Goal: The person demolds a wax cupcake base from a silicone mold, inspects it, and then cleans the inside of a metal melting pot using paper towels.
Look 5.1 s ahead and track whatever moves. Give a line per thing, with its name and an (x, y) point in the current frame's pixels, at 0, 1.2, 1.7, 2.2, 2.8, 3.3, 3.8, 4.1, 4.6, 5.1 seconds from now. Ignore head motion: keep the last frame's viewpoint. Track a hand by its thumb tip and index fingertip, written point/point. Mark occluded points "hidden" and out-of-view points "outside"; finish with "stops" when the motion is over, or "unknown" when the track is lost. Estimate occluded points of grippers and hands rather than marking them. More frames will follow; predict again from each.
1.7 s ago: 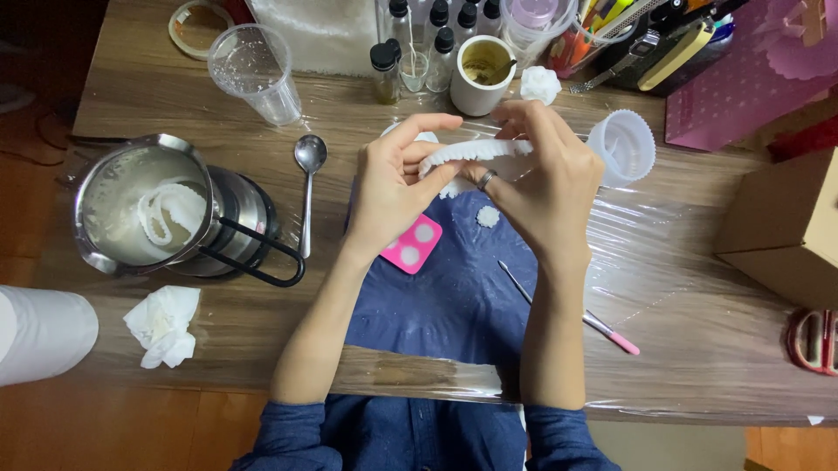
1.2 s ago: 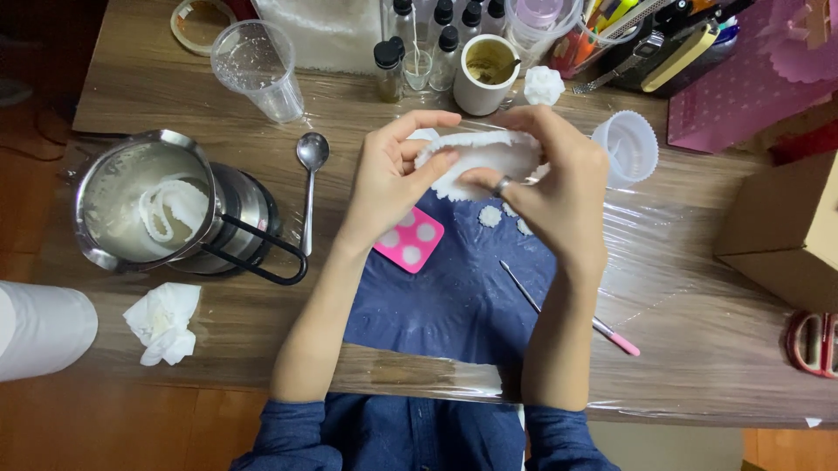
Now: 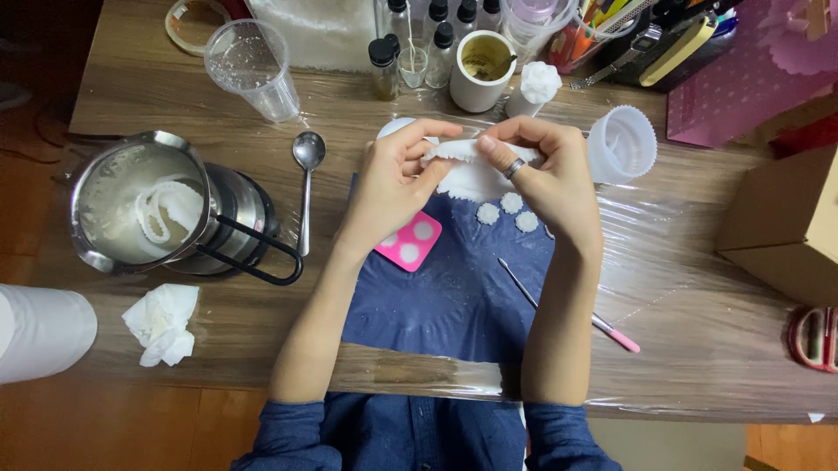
white wax sheet: (477, 167) (497, 148) (443, 216) (457, 208) (453, 195) (447, 181) (458, 152) (447, 142) (466, 129) (468, 139)
left hand: (449, 162)/(461, 134) (80, 219)/(135, 215) (450, 214)/(462, 189) (446, 186)/(456, 196) (426, 170)/(438, 177) (405, 162)/(422, 168) (411, 147)/(427, 131) (437, 140)/(451, 112) (449, 138)/(449, 106) (447, 147)/(451, 120)
right hand: (473, 140)/(477, 144) (529, 110)/(527, 120) (463, 192)/(458, 188) (455, 179)/(464, 176) (467, 164)/(473, 161) (510, 147)/(513, 138) (533, 131)/(526, 92) (483, 157)/(465, 108) (655, 257)/(613, 256) (560, 131)/(553, 162)

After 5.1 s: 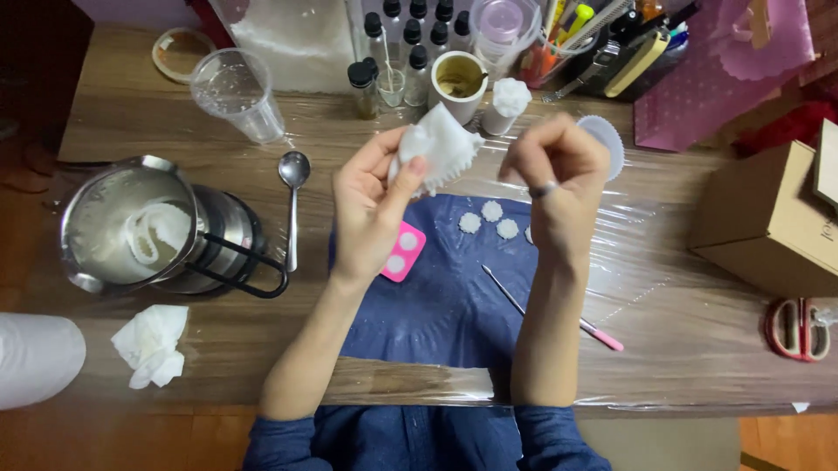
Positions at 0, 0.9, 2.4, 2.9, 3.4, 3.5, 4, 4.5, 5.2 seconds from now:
white wax sheet: (436, 148) (132, 229) (33, 228) (126, 209) (125, 221) stops
left hand: (420, 157)/(422, 131) (150, 228)/(135, 218) (2, 240)/outside (140, 230)/(110, 202) (84, 223)/(57, 215) (92, 222)/(66, 211) (138, 236)/(126, 229) (152, 235)/(138, 262) outside
right hand: (520, 138)/(518, 166) (142, 220)/(170, 211) (102, 196)/(116, 175) (150, 212)/(145, 194) (228, 308)/(240, 205) (225, 310)/(246, 198) (253, 268)/(246, 184) (263, 280)/(249, 192) (76, 213)/(98, 221)

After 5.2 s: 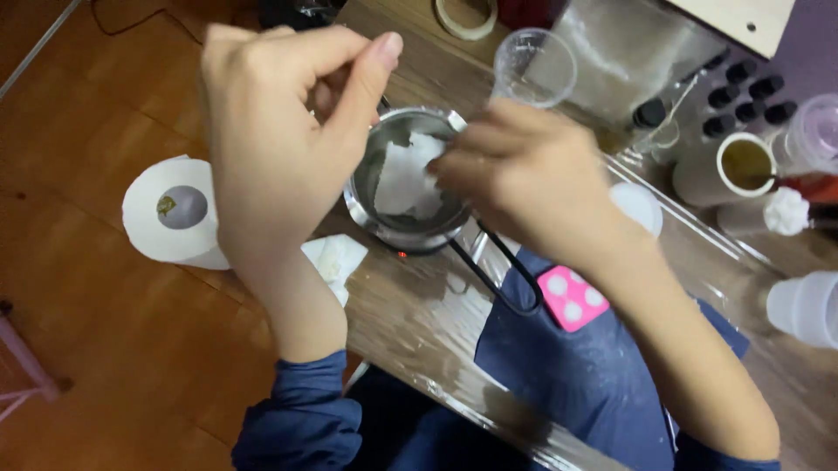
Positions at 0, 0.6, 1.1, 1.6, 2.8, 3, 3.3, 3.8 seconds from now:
white wax sheet: (409, 175) (398, 185) (418, 141) (369, 110) (414, 187) stops
small white wax fragment: hidden hidden hidden (485, 143) (434, 149) (435, 156) (436, 149) (407, 129)
left hand: (393, 35)/(362, 114) (379, 86)/(373, 65) (443, 153)/(425, 129) (370, 95)/(374, 115) (434, 144)/(422, 150) (434, 140)/(420, 154) (429, 131)/(415, 162) (405, 117)/(399, 135)
right hand: (443, 160)/(449, 174) (415, 165)/(418, 166) (454, 134)/(445, 127) (497, 132)/(490, 134) (467, 135)/(454, 138) (451, 162)/(450, 151) (440, 156)/(452, 153) (477, 143)/(482, 143)

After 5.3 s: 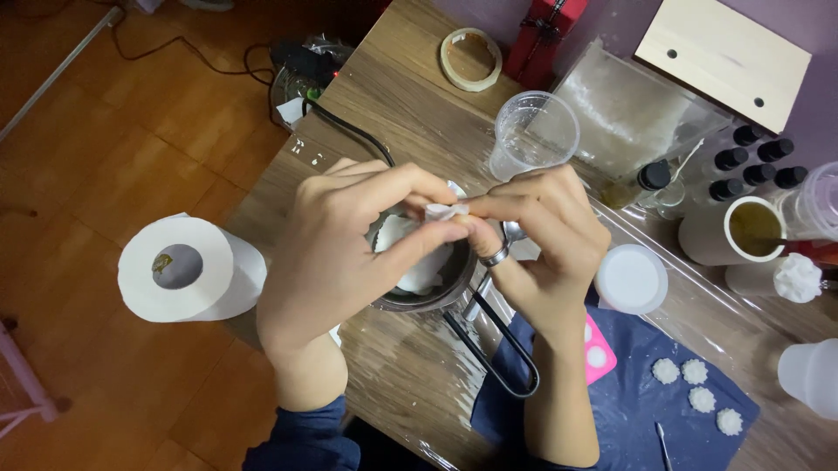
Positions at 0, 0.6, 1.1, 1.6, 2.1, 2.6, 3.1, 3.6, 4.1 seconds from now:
small white wax fragment: (445, 211) (452, 231) (470, 225) (435, 235) (451, 244) (451, 225) (462, 212) (462, 217) (462, 221)
left hand: (470, 221)/(445, 212) (451, 225)/(443, 242) (412, 199)/(415, 204) (405, 196)/(424, 192) (450, 225)/(438, 240) (444, 208)/(432, 223) (457, 194)/(442, 212) (466, 202)/(464, 217) (464, 190)/(446, 214)
right hand: (467, 217)/(466, 214) (462, 237)/(470, 242) (472, 227)/(474, 229) (442, 232)/(443, 238) (448, 272)/(465, 244) (451, 243)/(468, 235) (455, 228)/(460, 223) (466, 224)/(463, 232) (457, 225)/(468, 235)

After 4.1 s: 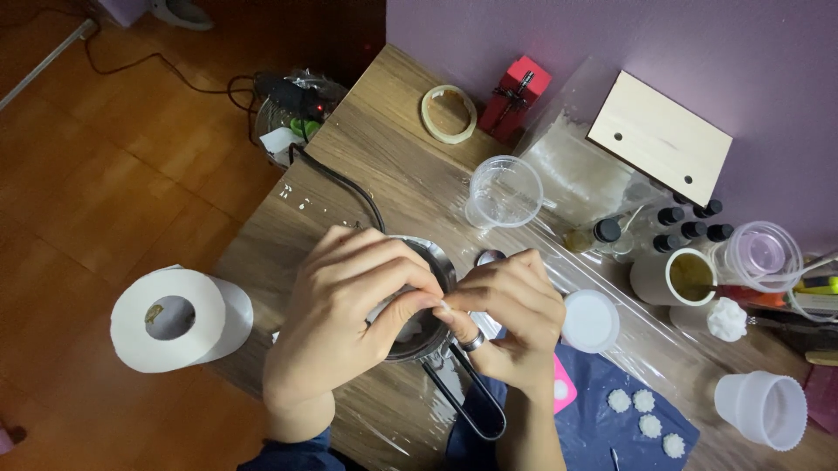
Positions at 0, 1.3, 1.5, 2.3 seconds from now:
small white wax fragment: (441, 305) (414, 279) (412, 280) hidden
left hand: (443, 287)/(428, 300) (401, 259)/(405, 274) (399, 259)/(401, 276) (400, 287)/(383, 281)
right hand: (437, 306)/(445, 309) (425, 298)/(418, 308) (461, 293)/(414, 294) (417, 301)/(436, 307)

